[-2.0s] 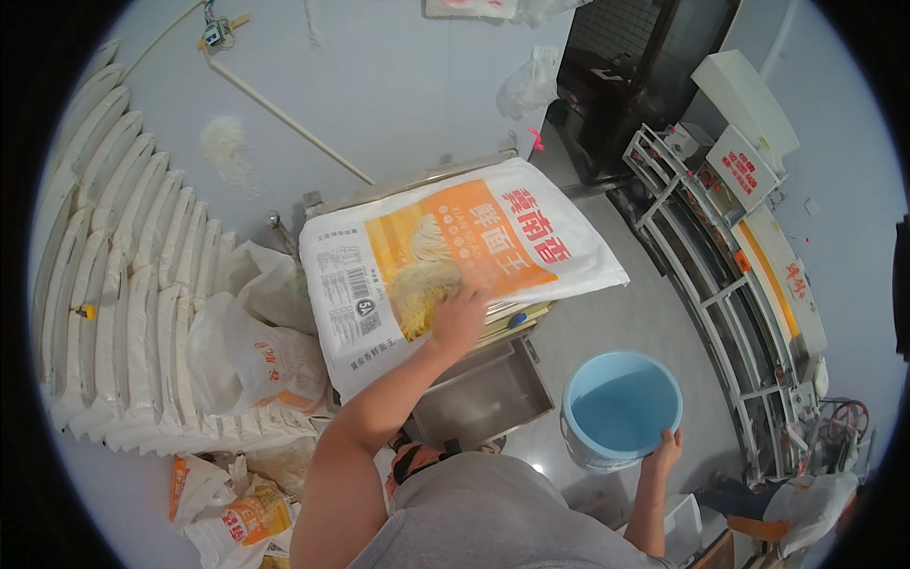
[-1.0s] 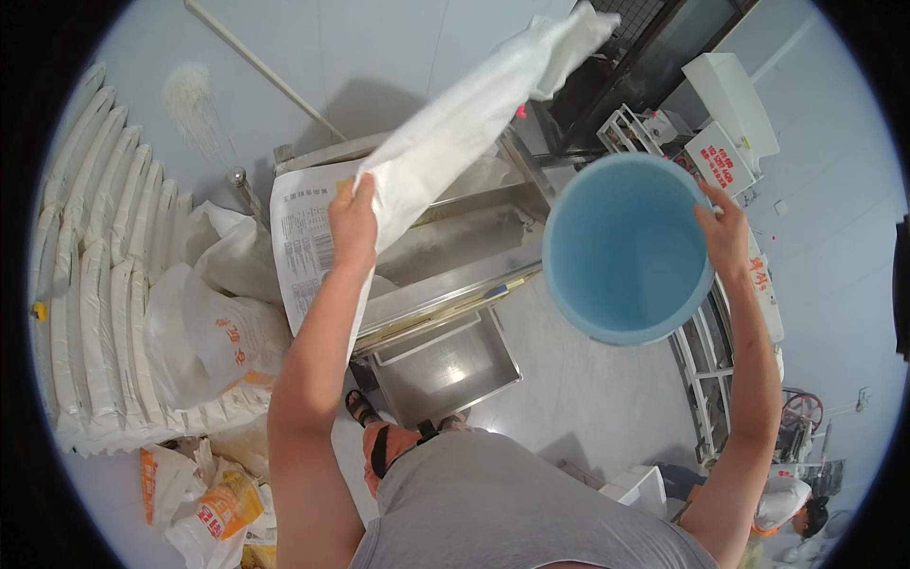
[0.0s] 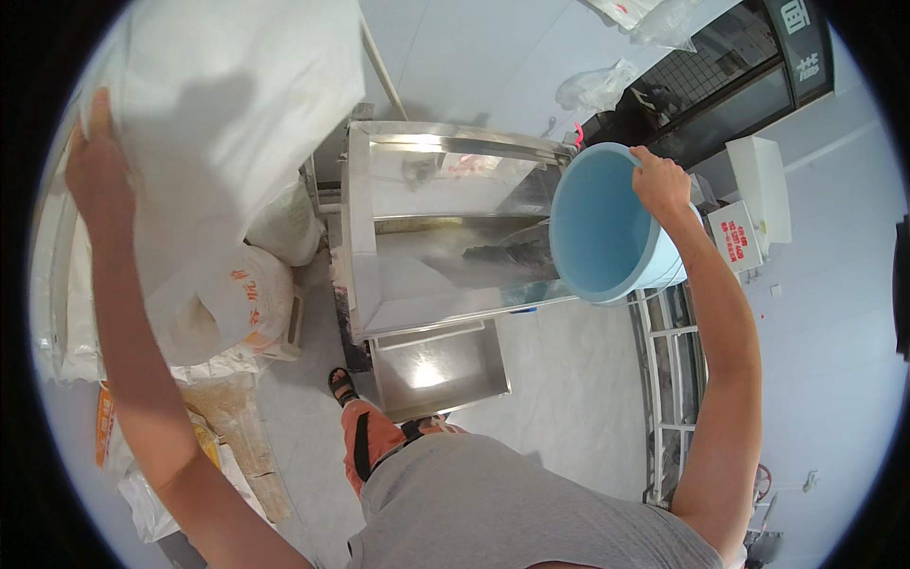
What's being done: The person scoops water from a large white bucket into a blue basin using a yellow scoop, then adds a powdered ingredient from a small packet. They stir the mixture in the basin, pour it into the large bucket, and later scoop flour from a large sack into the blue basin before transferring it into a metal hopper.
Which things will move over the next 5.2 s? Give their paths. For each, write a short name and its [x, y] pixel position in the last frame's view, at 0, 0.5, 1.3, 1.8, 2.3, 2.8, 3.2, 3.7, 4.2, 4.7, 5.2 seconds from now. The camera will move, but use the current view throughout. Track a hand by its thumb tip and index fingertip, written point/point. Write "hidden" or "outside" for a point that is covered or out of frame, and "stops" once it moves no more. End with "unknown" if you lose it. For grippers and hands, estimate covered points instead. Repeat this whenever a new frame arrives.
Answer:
light blue plastic bucket: [620, 223] [619, 219] [601, 189] [583, 188] [581, 179] [585, 177] [605, 183] [620, 196] stops
empty white and orange flour sack: [220, 135] [92, 152] [194, 194] [195, 187] [199, 154] [230, 195] stops
right hand: [631, 161]/[624, 144] [586, 170]/[569, 141] [550, 249]/[523, 214] [549, 245]/[527, 219] [548, 245]/[523, 219] [551, 241]/[533, 217] [573, 253]/[551, 221] [615, 275]/[601, 244] [617, 283]/[605, 239] [614, 285]/[600, 245] [611, 281]/[599, 245]

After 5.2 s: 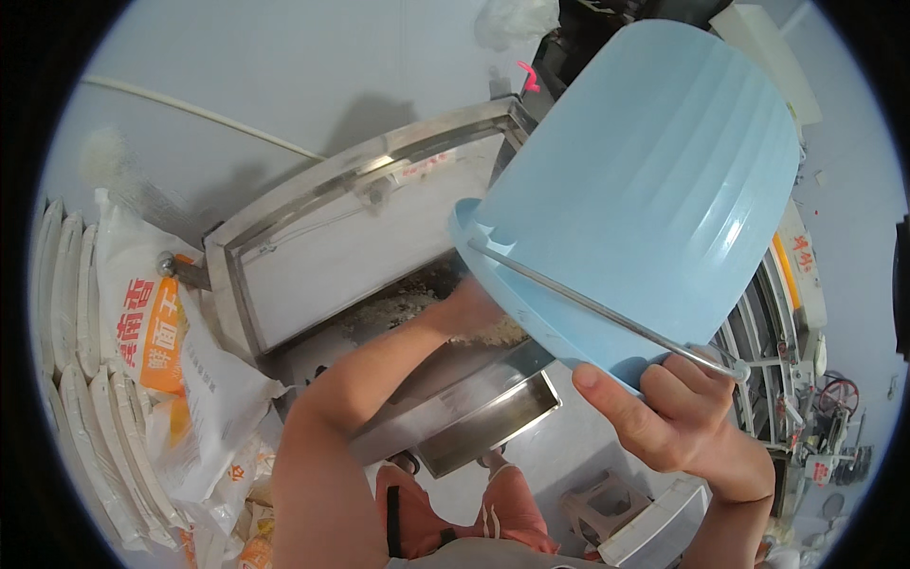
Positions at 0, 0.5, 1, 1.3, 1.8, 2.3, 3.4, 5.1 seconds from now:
light blue plastic bucket: [633, 206] [645, 209] [654, 203] [650, 222] [668, 213] [663, 239] [673, 217] [684, 232]
left hand: [508, 264]/[512, 253] [331, 277]/[323, 273] [459, 269]/[469, 268] [315, 280]/[308, 279] [502, 256]/[507, 248] [310, 288]/[297, 283] [380, 272]/[369, 265] [313, 285]/[302, 286]
right hand: [632, 387]/[581, 366] [665, 377]/[629, 358] [645, 392]/[609, 365] [666, 389]/[628, 381] [661, 386]/[636, 374] [675, 402]/[651, 393] [670, 384]/[650, 367] [669, 400]/[661, 387]

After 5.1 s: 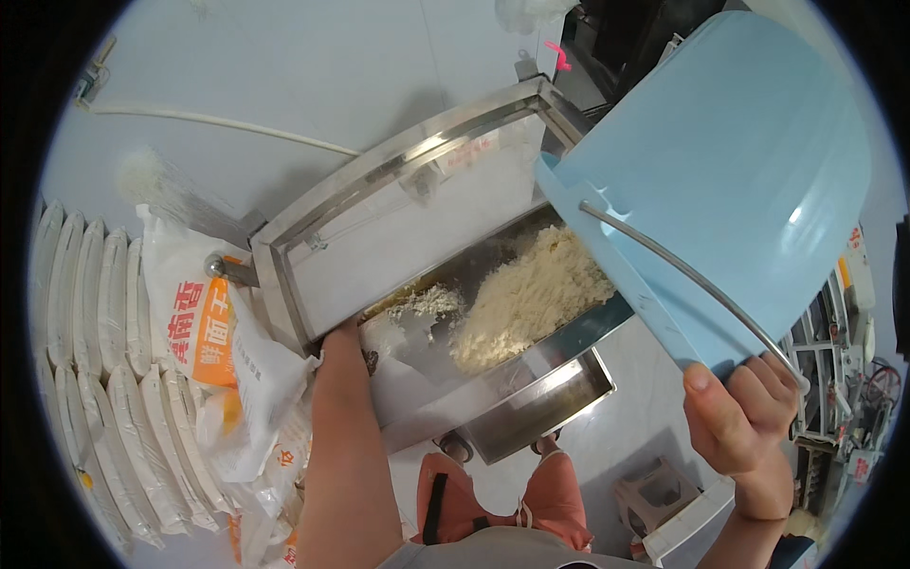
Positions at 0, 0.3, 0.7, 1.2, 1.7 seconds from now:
light blue plastic bucket: [714, 192] [739, 185] [720, 198] [732, 188] [705, 202]
left hand: [359, 275]/[349, 277] [481, 301]/[481, 282] [421, 233]/[410, 232] [493, 256]/[498, 251] [359, 273]/[346, 275]
right hand: [708, 382]/[693, 365] [723, 366]/[713, 349] [732, 387]/[728, 372] [710, 372]/[713, 351] [699, 414]/[685, 382]

